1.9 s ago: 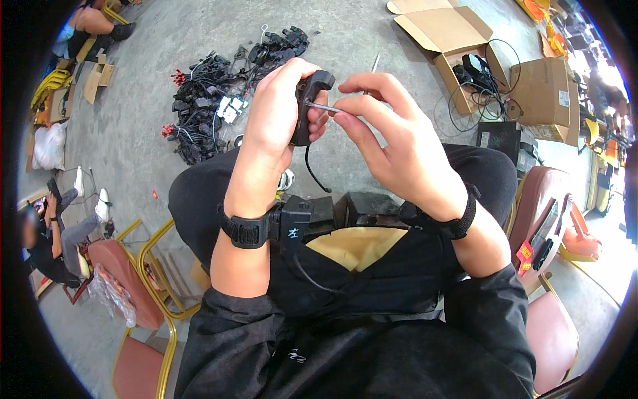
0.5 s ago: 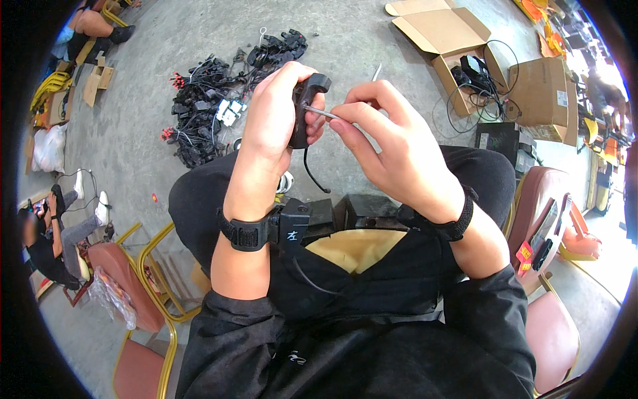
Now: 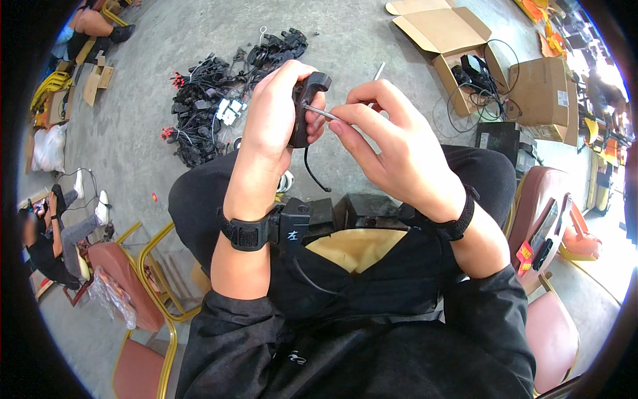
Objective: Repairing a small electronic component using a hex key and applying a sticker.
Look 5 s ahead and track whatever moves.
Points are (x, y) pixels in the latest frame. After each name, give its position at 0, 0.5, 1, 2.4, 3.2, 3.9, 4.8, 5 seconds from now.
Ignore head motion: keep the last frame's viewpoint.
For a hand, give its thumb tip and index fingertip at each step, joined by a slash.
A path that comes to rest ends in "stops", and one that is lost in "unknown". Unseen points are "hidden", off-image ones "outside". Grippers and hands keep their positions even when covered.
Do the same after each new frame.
black plastic electronic component with short cable: (305, 104) (305, 103) (308, 105) (308, 105) (308, 106) (317, 89) (257, 88) (328, 97)
silver L-shaped hex key: (327, 115) (327, 117) (327, 114) (329, 113) (330, 112) (335, 124) (270, 103) (347, 114)
left hand: (303, 65)/(313, 89) (304, 64)/(315, 89) (308, 64)/(319, 85) (309, 65)/(321, 86) (308, 68)/(324, 87) (309, 67)/(313, 79) (247, 56)/(268, 64) (332, 59)/(344, 74)
right hand: (339, 129)/(339, 117) (337, 133)/(335, 123) (333, 122)/(325, 136) (343, 113)/(326, 145) (345, 107)/(327, 145) (343, 131)/(340, 127) (279, 124)/(281, 112) (352, 130)/(358, 114)

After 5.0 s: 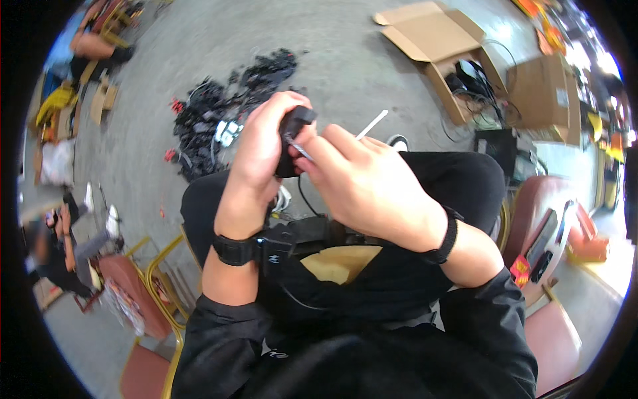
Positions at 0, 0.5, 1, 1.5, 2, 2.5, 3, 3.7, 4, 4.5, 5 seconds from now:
black plastic electronic component with short cable: (290, 135) (359, 106) (339, 112) (292, 128) (295, 137) (294, 146) (297, 140) (298, 139) (295, 137) (294, 139) (297, 135)
silver L-shaped hex key: (304, 153) (415, 119) (357, 117) (298, 131) (304, 143) (309, 155) (310, 146) stops
left hand: (292, 97)/(304, 111) (367, 82)/(375, 91) (343, 83)/(351, 95) (287, 103)/(294, 120) (288, 110)/(299, 118) (291, 112)/(302, 127) (298, 107)/(303, 120) stops
right hand: (311, 167)/(313, 152) (381, 128)/(390, 120) (364, 129)/(364, 124) (305, 140)/(305, 141) (321, 129)/(312, 165) (311, 170)/(312, 162) (315, 160)/(319, 171) (317, 158)/(321, 153) (312, 164)/(315, 178) (314, 162)/(317, 157) (321, 161)/(323, 152)

